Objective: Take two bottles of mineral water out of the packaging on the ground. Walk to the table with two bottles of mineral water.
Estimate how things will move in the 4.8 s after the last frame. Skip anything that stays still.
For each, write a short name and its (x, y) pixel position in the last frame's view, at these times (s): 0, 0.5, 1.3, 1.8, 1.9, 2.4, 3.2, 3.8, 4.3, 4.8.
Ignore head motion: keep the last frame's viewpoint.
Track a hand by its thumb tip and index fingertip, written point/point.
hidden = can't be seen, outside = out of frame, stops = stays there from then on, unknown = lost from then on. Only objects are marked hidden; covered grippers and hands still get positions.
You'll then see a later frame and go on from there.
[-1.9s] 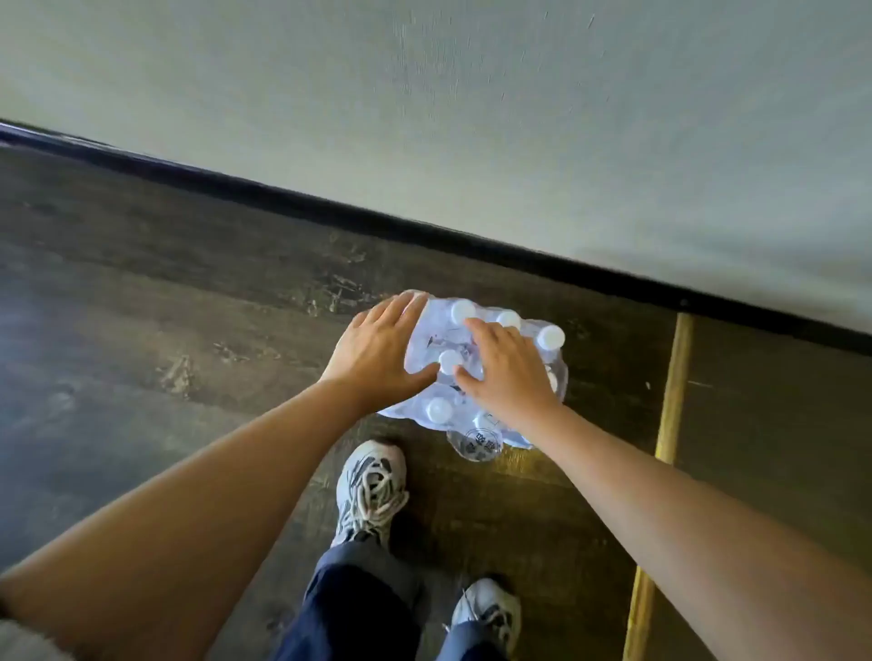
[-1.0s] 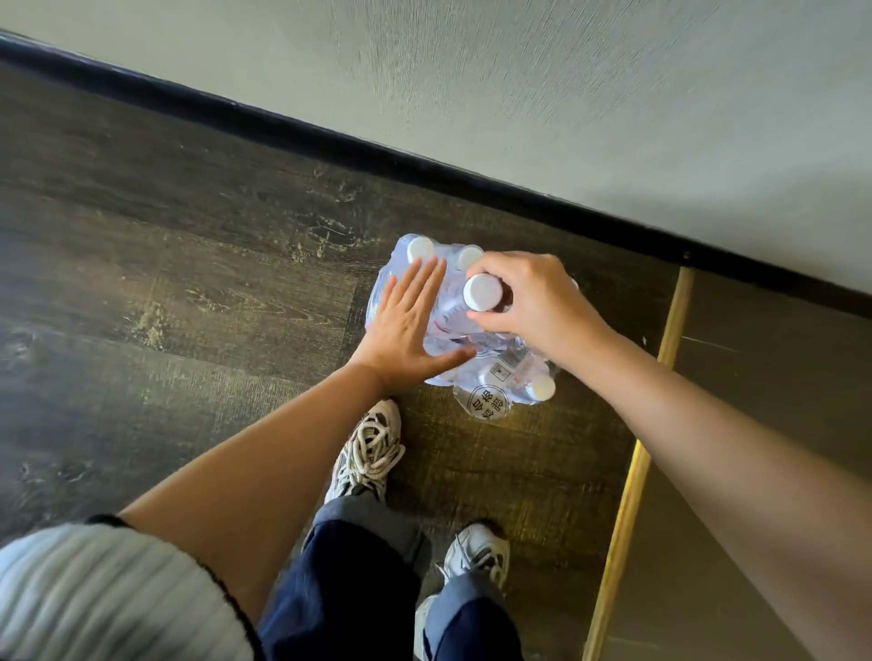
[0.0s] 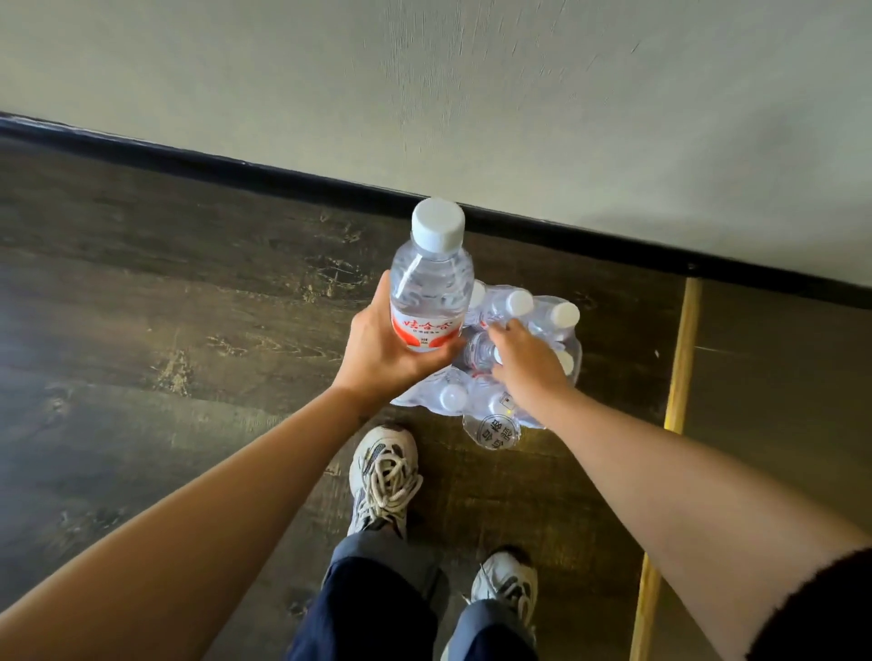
clear water bottle with red and white label: (428, 311) (525, 325) (552, 321) (384, 223) (215, 189) hidden hidden hidden hidden hidden
clear water bottle with red and white label: (493, 358) (626, 344) (609, 348) (609, 220) (571, 145) hidden hidden hidden hidden hidden
left hand: (463, 344)/(426, 290) (556, 372)/(518, 291) (581, 362)/(545, 297) (464, 245)/(376, 197) (353, 205)/(254, 151) unknown
right hand: (499, 358)/(487, 318) (650, 367)/(661, 329) (569, 398)/(586, 338) (530, 304)/(520, 257) (459, 301)/(442, 226) unknown

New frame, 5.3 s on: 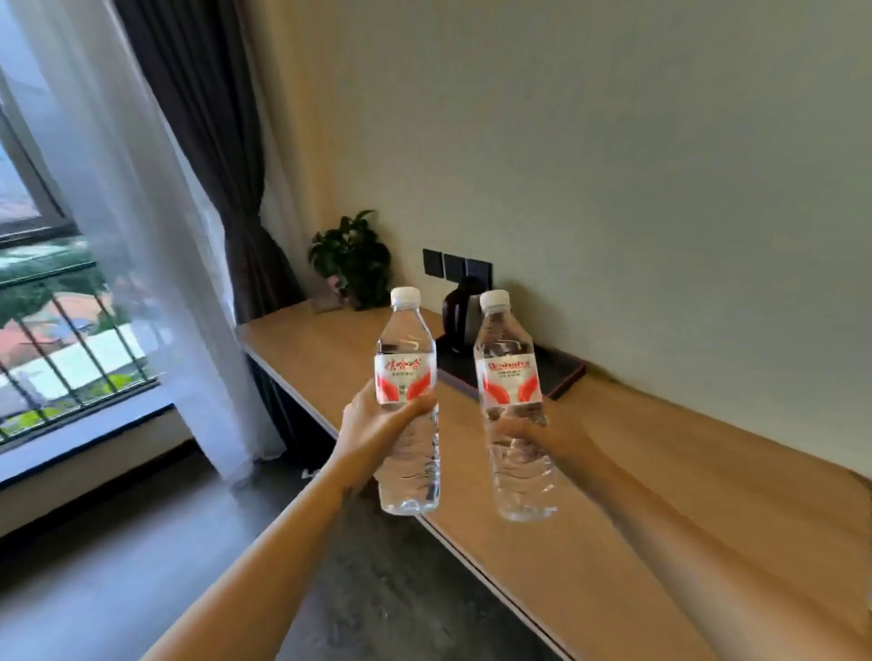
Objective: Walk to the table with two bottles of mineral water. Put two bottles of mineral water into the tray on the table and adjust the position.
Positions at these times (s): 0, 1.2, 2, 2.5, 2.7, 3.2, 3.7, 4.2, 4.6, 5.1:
clear water bottle with red and white label: (407, 403) (539, 321) (535, 313) (531, 314) (529, 313) (530, 318) stops
clear water bottle with red and white label: (511, 408) (565, 335) (556, 321) stops
left hand: (436, 399)/(417, 389) (543, 332)/(546, 320) (549, 300)/(555, 287) (542, 293)/(555, 293) (537, 294)/(550, 294) (556, 293)/(551, 289) (547, 298)/(552, 290) (554, 293)/(554, 289) (554, 296)/(554, 290) (546, 303)/(550, 293)
right hand: (484, 419)/(489, 405) (544, 345)/(571, 330) (566, 305)/(578, 291) (562, 301)/(577, 297) (558, 297)/(574, 297) (566, 304)/(563, 298) (558, 306)/(568, 298) stops

